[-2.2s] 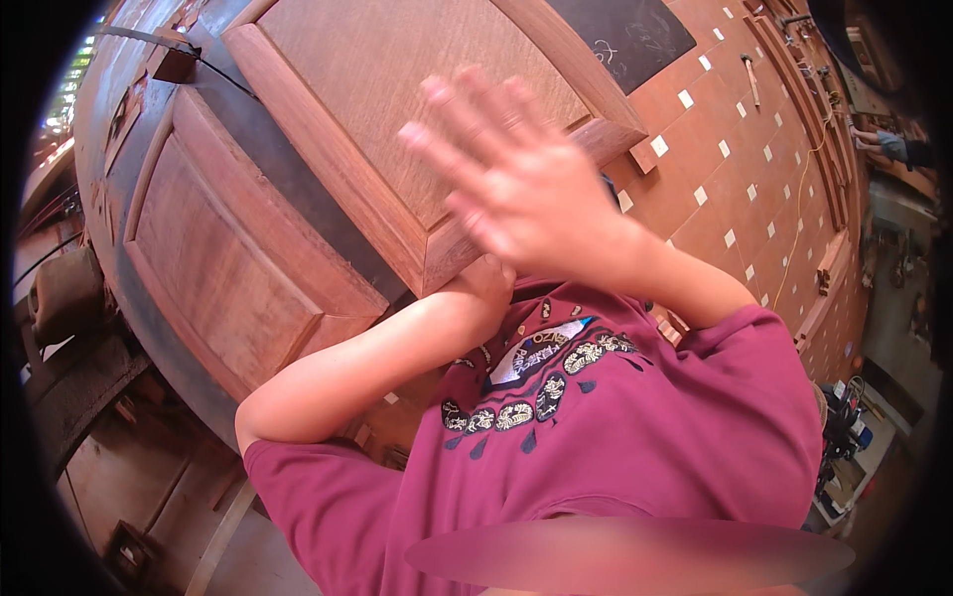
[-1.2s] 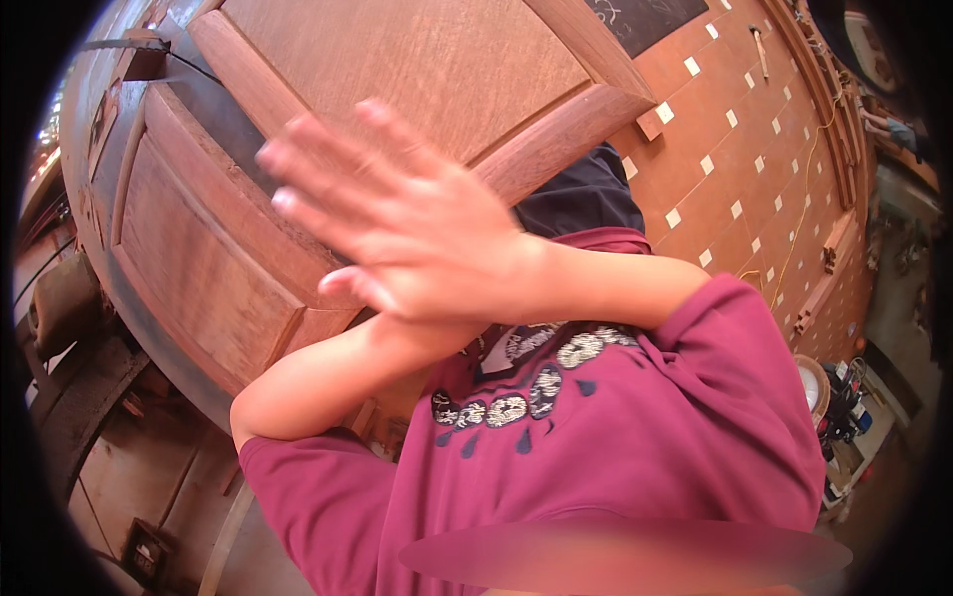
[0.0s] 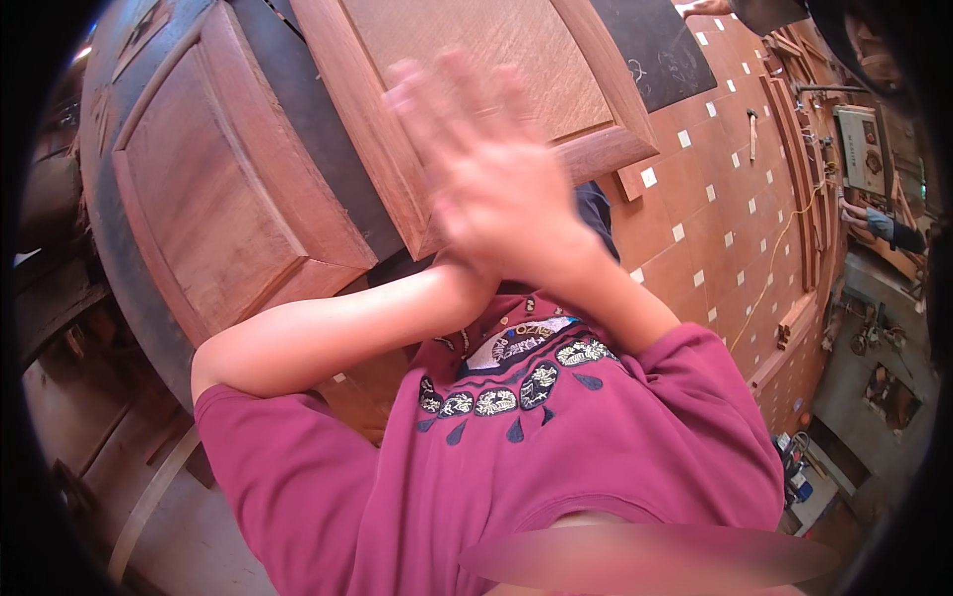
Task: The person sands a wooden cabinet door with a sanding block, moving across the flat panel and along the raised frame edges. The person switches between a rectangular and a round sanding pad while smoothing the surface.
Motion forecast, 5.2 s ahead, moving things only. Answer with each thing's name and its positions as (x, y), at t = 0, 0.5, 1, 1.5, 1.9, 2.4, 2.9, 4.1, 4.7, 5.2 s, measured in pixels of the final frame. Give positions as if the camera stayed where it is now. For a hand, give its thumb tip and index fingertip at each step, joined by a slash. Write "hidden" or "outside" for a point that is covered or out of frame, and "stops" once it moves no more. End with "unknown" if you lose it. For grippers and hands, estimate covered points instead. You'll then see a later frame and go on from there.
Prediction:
left hand: (504, 265)/(515, 238) (493, 270)/(507, 236) (466, 286)/(464, 265) (468, 288)/(468, 257) (475, 287)/(472, 259) (484, 288)/(473, 257) (481, 292)/(472, 260) (469, 281)/(463, 248) (480, 278)/(467, 243) (479, 279)/(468, 251)
right hand: (437, 176)/(396, 97) (372, 234)/(315, 185) (267, 11)/outside (238, 106)/(229, 63) (218, 36)/outside outside outside (249, 17)/outside outside outside

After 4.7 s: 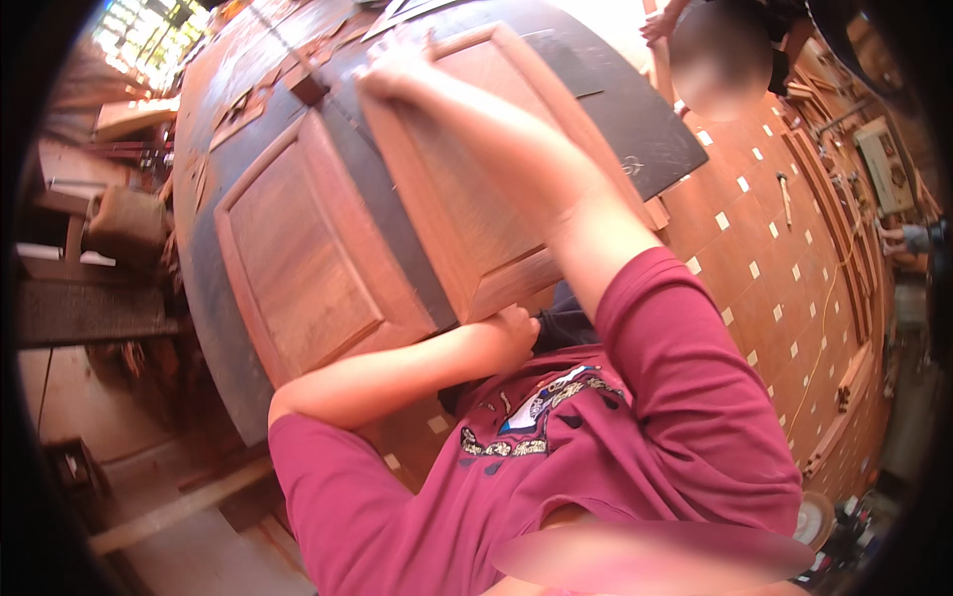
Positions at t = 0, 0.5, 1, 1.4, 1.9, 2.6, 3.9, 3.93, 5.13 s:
round tan sanding pad: hidden hidden hidden (354, 128) (496, 36) (544, 130) hidden hidden (480, 73)
left hand: (526, 362)/(516, 332) (526, 364)/(517, 340) (528, 375)/(520, 350) (526, 369)/(514, 345) (527, 366)/(515, 343) (531, 378)/(521, 352) (516, 373)/(508, 348) (517, 372)/(510, 347) (533, 374)/(522, 348)
right hand: (360, 70)/(373, 45) (450, 25)/(463, 11) (370, 78)/(381, 57) (335, 107)/(338, 78) (486, 19)/outside (532, 105)/(518, 71) (465, 47)/(468, 28) stops

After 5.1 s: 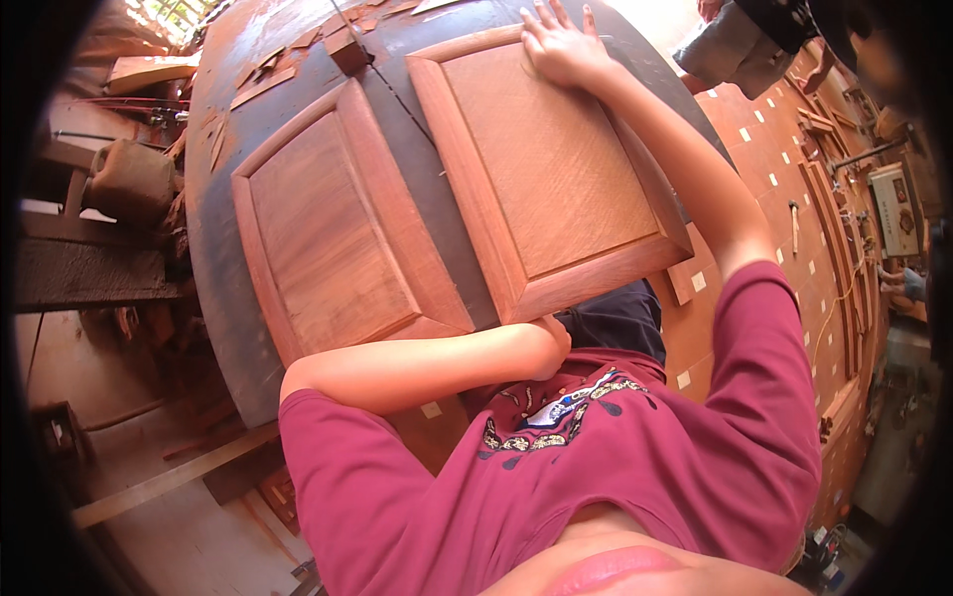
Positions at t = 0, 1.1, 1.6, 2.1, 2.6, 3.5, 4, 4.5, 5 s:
round tan sanding pad: (533, 66) (517, 47) hidden hidden hidden hidden hidden hidden hidden
left hand: (549, 374)/(539, 347) (539, 349)/(538, 336) (544, 366)/(539, 346) (544, 361)/(541, 341) (544, 360)/(540, 343) (538, 360)/(541, 342) (528, 376)/(538, 359) (524, 360)/(536, 341) (523, 369)/(538, 351)
right hand: (528, 39)/(530, 13) (505, 33)/(500, 15) (531, 143)/(511, 99) (484, 32)/(495, 30) (503, 83)/(520, 82) (470, 36)/(484, 42) (527, 224)/(553, 218) (512, 25)/(531, 31) (571, 214)/(594, 220)

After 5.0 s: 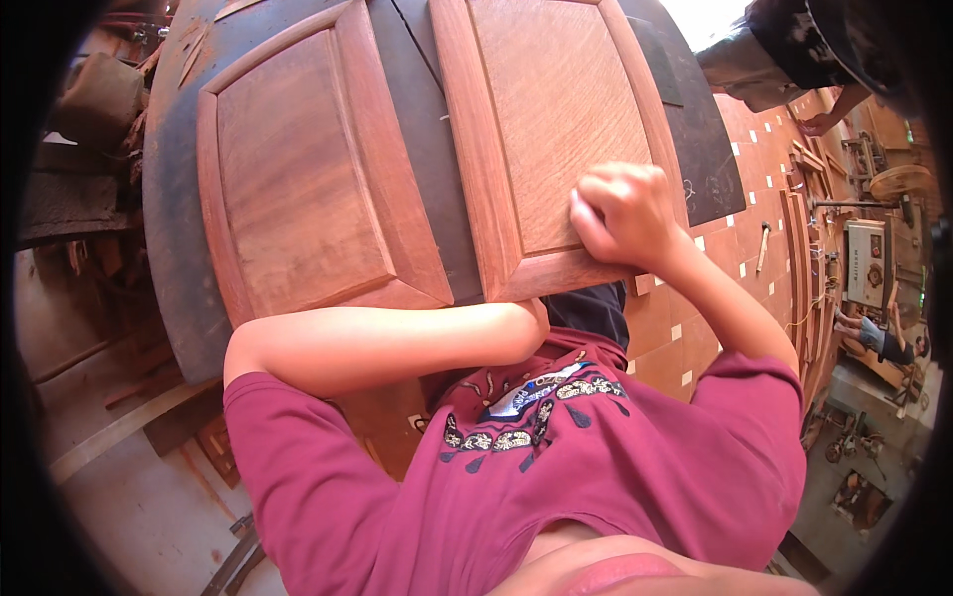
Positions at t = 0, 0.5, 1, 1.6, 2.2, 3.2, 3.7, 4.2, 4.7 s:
round tan sanding pad: hidden (589, 37) hidden hidden hidden hidden (503, 9) hidden hidden
left hand: (486, 341)/(502, 323) (498, 338)/(501, 320) (499, 326)/(499, 313) (493, 336)/(495, 326) (480, 333)/(493, 319) (511, 333)/(504, 325) (484, 339)/(502, 320) (505, 340)/(501, 318) (511, 343)/(505, 312)
right hand: (577, 190)/(599, 201) outside/(567, 2) (586, 127)/(601, 129) (534, 256)/(552, 242) outside (523, 252)/(549, 246) outside (417, 9)/(435, 13) (393, 89)/(418, 87)

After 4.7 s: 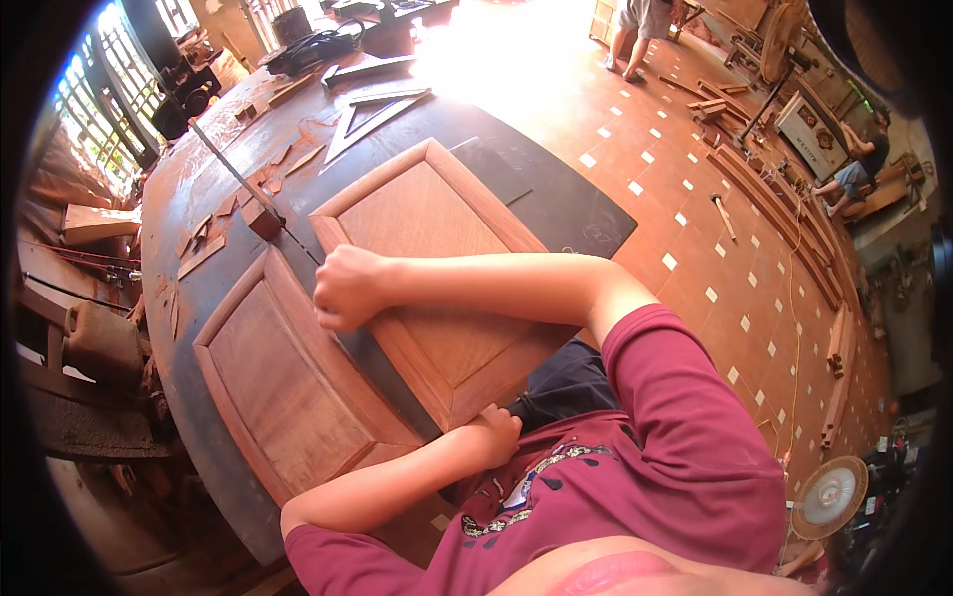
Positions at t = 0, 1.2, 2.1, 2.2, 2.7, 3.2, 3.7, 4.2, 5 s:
round tan sanding pad: hidden hidden hidden hidden hidden (324, 257) (385, 187) (380, 193) (372, 202)
left hand: (517, 453)/(502, 432) (517, 453)/(506, 434) (519, 460)/(506, 436) (521, 460)/(508, 436) (515, 453)/(509, 438) (519, 455)/(500, 436) (523, 455)/(504, 436) (521, 450)/(510, 430) (575, 424)/(570, 408)
right hand: (324, 308)/(342, 297) (302, 211)/(316, 209) (403, 142)/(416, 146) (397, 145)/(409, 149) (279, 268)/(295, 261) (298, 243)/(307, 237) (359, 161)/(371, 158) (358, 172)/(373, 165) (336, 178)/(350, 166)

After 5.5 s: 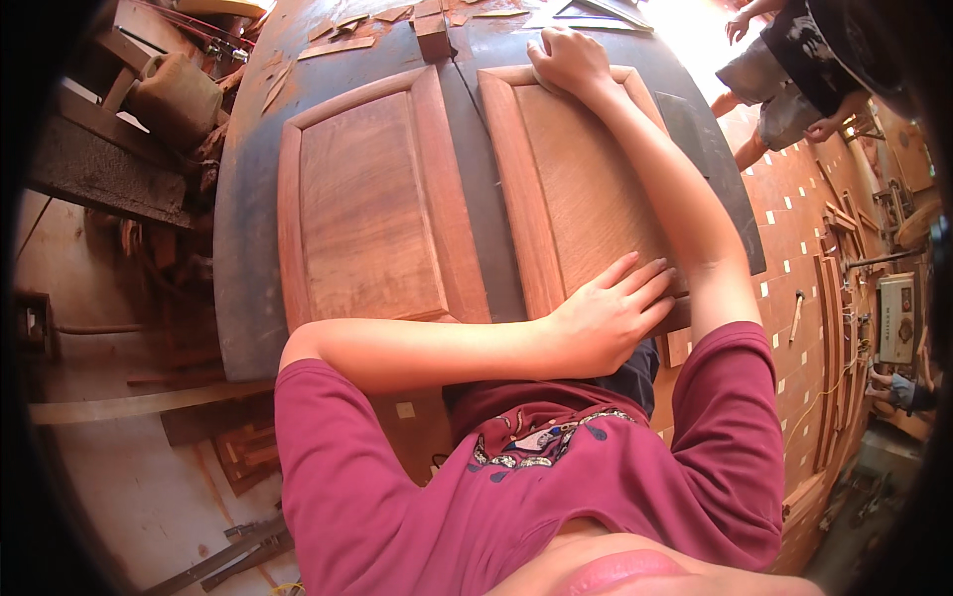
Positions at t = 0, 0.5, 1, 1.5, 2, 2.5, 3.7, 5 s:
round tan sanding pad: (548, 80) (543, 71) (546, 78) (629, 87) (608, 74) (651, 152) (658, 177) (633, 293)
left hand: (637, 336)/(672, 297) (635, 344)/(668, 299) (634, 341)/(665, 300) (636, 342)/(671, 299) (631, 344)/(668, 300) (634, 339)/(665, 301) (607, 393)/(605, 383) (601, 396)/(602, 387)
right hand: (533, 48)/(546, 49) (533, 86)/(543, 58) (548, 95)/(554, 57) (627, 90)/(636, 67) (604, 71)/(607, 53) (651, 159)/(647, 121) (654, 178)/(654, 130) (633, 299)/(644, 237)

